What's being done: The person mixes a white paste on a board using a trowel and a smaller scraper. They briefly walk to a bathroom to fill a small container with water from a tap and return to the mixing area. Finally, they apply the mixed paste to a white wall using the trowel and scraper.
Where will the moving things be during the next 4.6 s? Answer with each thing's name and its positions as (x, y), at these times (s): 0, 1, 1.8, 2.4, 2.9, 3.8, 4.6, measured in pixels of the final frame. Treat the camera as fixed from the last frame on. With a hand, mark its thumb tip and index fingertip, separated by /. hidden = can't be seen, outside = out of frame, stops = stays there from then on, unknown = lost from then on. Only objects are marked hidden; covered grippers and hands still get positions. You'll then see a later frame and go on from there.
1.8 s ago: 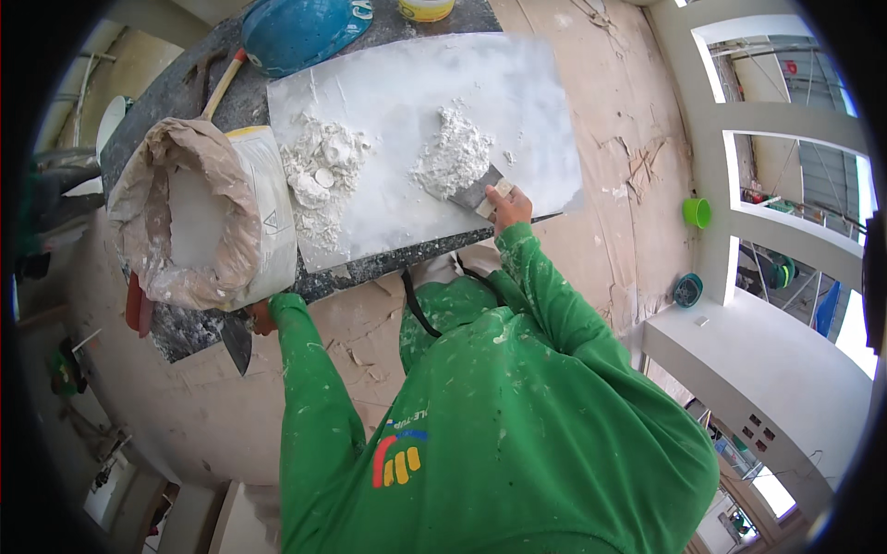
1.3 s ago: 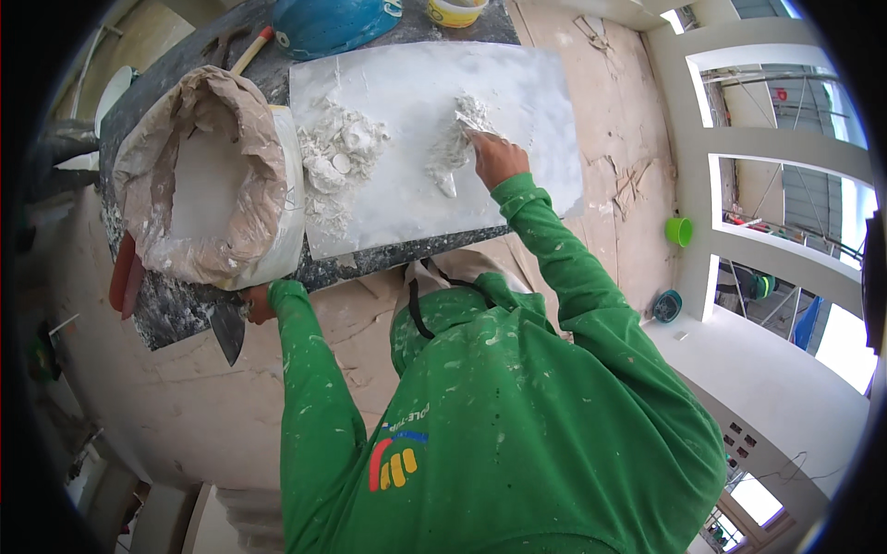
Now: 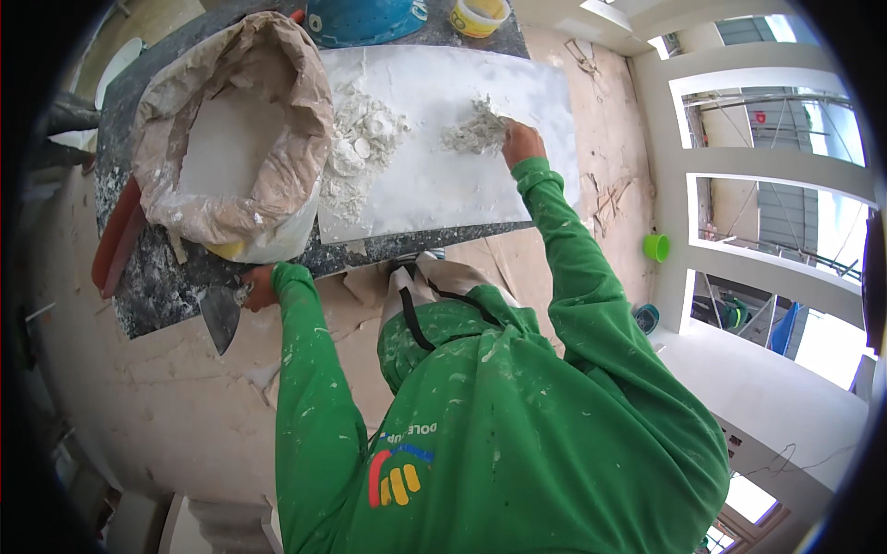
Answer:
wide metal trowel with handle: (222, 313) (223, 313) (243, 345) (605, 169) (557, 142) (541, 157) (389, 192)
small rectangular scraper: (500, 130) (487, 136) (534, 136) (655, 142) (619, 122) (540, 111) (491, 140)
lump of white paste: (475, 132) (471, 138) (483, 140) (606, 127) (536, 107) (486, 132) (461, 138)
left hand: (243, 277)/(247, 303) (239, 279)/(251, 301) (279, 316)/(277, 322) (591, 194)/(594, 176) (572, 172)/(561, 165) (523, 192)/(521, 191) (401, 226)/(398, 230)
right hand: (508, 134)/(502, 124) (501, 137)/(483, 131) (548, 138)/(544, 127) (652, 149)/(648, 128) (625, 141)/(621, 125) (539, 101)/(527, 97) (505, 133)/(506, 136)

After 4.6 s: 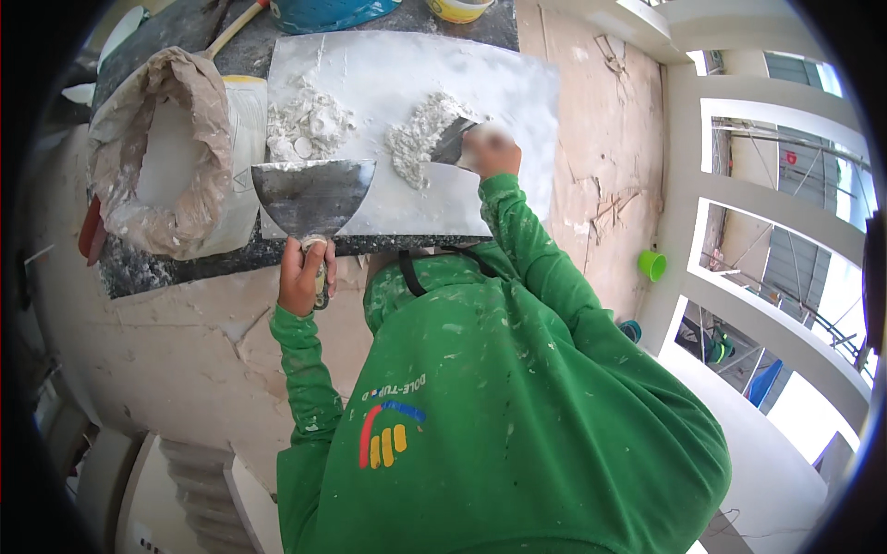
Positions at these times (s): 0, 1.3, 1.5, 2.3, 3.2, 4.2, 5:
wide metal trowel with handle: (313, 204) (332, 285) (339, 300) (328, 261) (321, 229) (315, 230) (375, 200)
small rectangular scraper: (456, 143) (472, 72) (398, 100) (489, 144) (449, 157) (448, 96) (469, 133)
lump of white paste: (423, 137) (427, 137) (416, 136) (446, 148) (441, 156) (430, 124) (432, 128)
left hand: (318, 242)/(319, 243) (355, 308)/(359, 307) (364, 321)/(367, 317) (350, 292)/(351, 293) (332, 263)/(333, 267) (323, 266)/(326, 266) (366, 241)/(376, 232)
right hand: (471, 137)/(476, 139) (467, 59)/(467, 58) (388, 103)/(379, 95) (504, 147)/(497, 137) (471, 154)/(460, 148) (468, 112)/(462, 98) (497, 146)/(477, 128)

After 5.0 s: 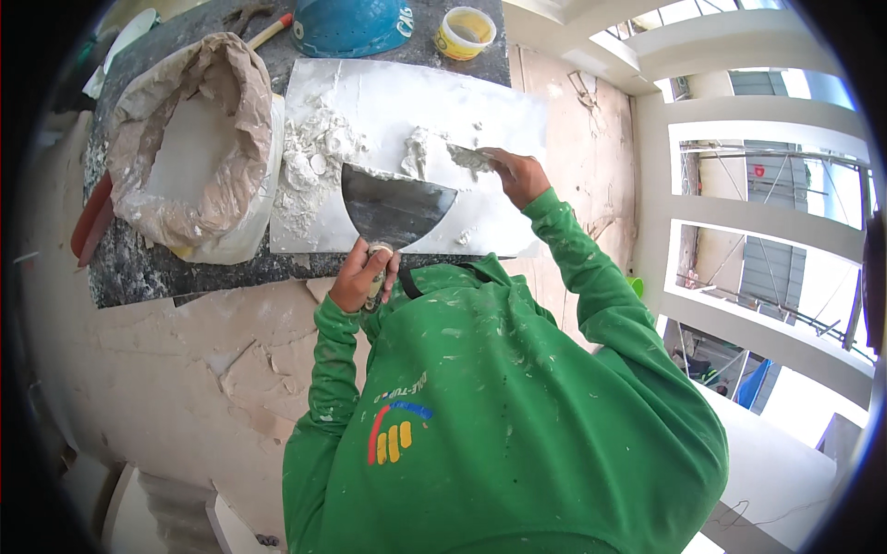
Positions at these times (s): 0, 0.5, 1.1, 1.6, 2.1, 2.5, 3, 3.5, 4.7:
wide metal trowel with handle: (394, 213) (511, 215) (446, 233) (504, 207) (356, 242) (366, 208) hidden hidden hidden
small rectangular scraper: (474, 158) (558, 203) (461, 155) (494, 158) (513, 154) (513, 154) hidden hidden hidden
small yellow plastic container: (464, 35) (464, 35) (464, 35) (464, 35) (464, 35) (475, 14) (282, 292) (206, 412) hidden
lump of white paste: (438, 154) (505, 162) (430, 157) (424, 156) (424, 156) (424, 156) hidden hidden hidden
left hand: (384, 251)/(392, 245) (464, 228)/(490, 218) (461, 267)/(453, 265) (502, 249)/(496, 247) (379, 255)/(372, 258) (389, 221)/(349, 227) (320, 315)/(308, 305) (271, 454)/(271, 451) (177, 499)/(178, 497)
right hand: (498, 169)/(482, 153) (575, 216)/(567, 193) (486, 164)/(475, 157) (498, 145)/(481, 141) (481, 45)/(479, 51) (487, 18)/(482, 30) (316, 251)/(309, 242) (213, 410)/(214, 400) (121, 403)/(124, 398)

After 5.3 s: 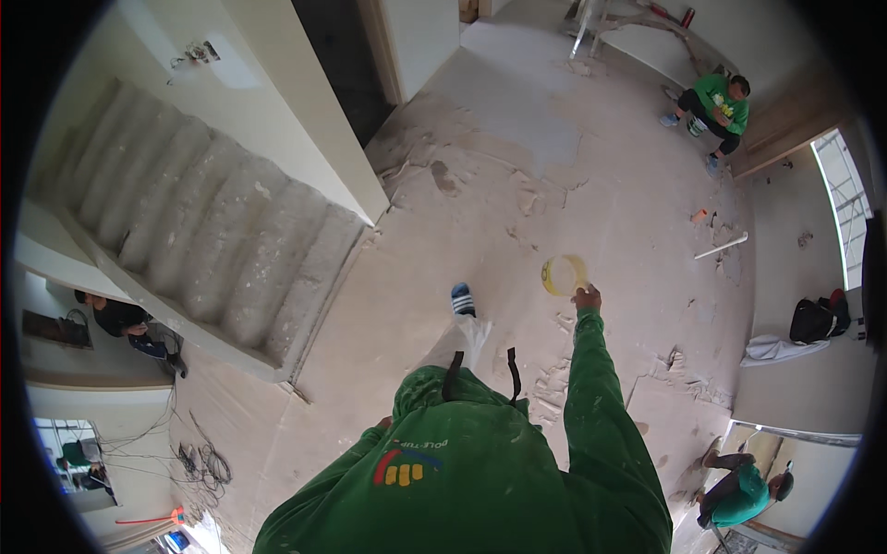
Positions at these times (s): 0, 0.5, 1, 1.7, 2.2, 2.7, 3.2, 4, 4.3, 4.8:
small yellow plastic container: (564, 276) (532, 156) (431, 73) (346, 43) (305, 62) (318, 69) (324, 62) stops
left hand: (397, 414)/(398, 414) (432, 180)/(431, 183) (428, 87)/(422, 99) (346, 55)/(341, 64) (303, 76)/(298, 80) (319, 78)/(313, 81) (325, 71)/(321, 72) stops
right hand: (579, 290)/(580, 284) (547, 164)/(546, 164) (442, 76)/(437, 77) (357, 47)/(357, 48) (322, 50)/(326, 50) stops

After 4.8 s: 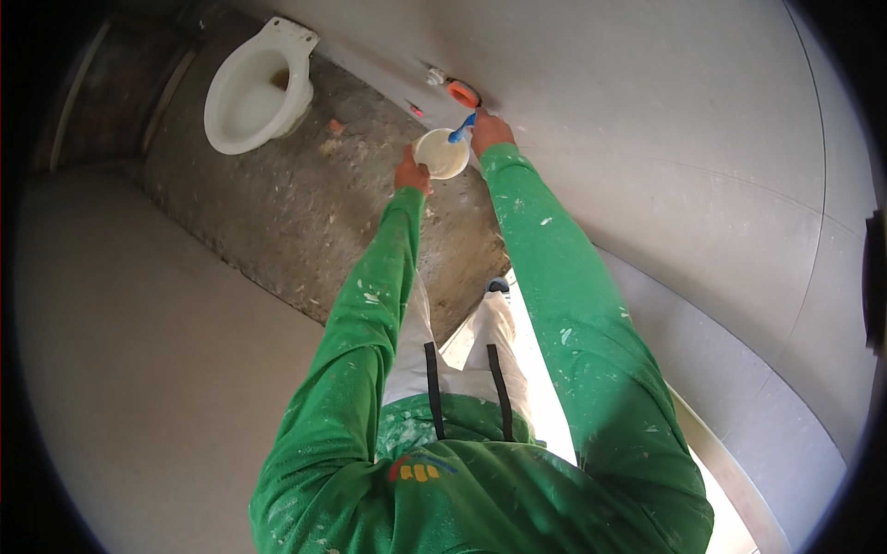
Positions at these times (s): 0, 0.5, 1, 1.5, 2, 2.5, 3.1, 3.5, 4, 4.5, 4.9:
small yellow plastic container: (442, 154) (437, 155) (411, 191) (504, 330) (612, 436) (598, 494) (538, 545) outside outside outside outside
left hand: (420, 167)/(413, 147) (418, 169)/(408, 147) (389, 199)/(385, 179) (490, 324)/(499, 312) (622, 434)/(629, 426) (610, 492)/(610, 490) (547, 545)/(547, 543) outside outside outside outside
right hand: (472, 127)/(480, 119) (463, 126)/(480, 121) (470, 212)/(484, 192) (566, 353)/(569, 344) (599, 457)/(593, 441) (586, 510)/(582, 494) (531, 551)/(529, 541) outside outside outside outside

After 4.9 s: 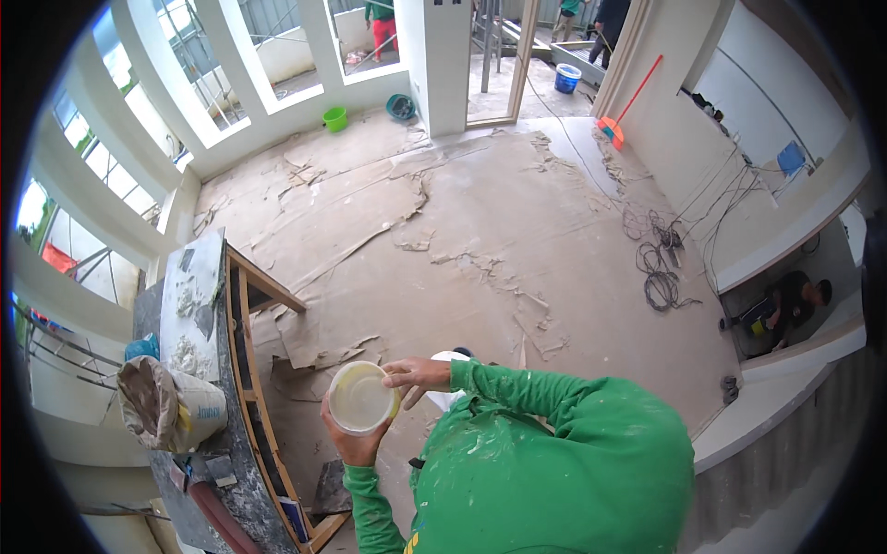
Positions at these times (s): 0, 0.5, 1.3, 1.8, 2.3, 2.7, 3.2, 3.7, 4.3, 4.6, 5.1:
small yellow plastic container: (363, 397) (244, 264) (169, 267) (172, 284) (173, 284) (173, 286) (174, 286) (171, 286) (147, 300) (150, 315) (153, 316)
left hand: (393, 417)/(333, 388) (268, 272)/(227, 294) (255, 310)/(252, 320) (302, 291)/(308, 297) (325, 291)/(329, 295) (319, 297)/(324, 303) (319, 301)/(324, 307) (319, 300)/(324, 306) (323, 295)/(328, 300) (310, 280)/(317, 288) (232, 303)/(237, 317)
right hand: (384, 380)/(377, 376) (253, 242)/(260, 257) (168, 253)/(178, 261) (167, 272)/(176, 278) (167, 274)/(175, 278) (168, 276)/(175, 280) (168, 277)/(176, 280) (164, 276)/(173, 281) (145, 289)/(150, 295) (147, 307)/(151, 312) (178, 279)/(175, 280)

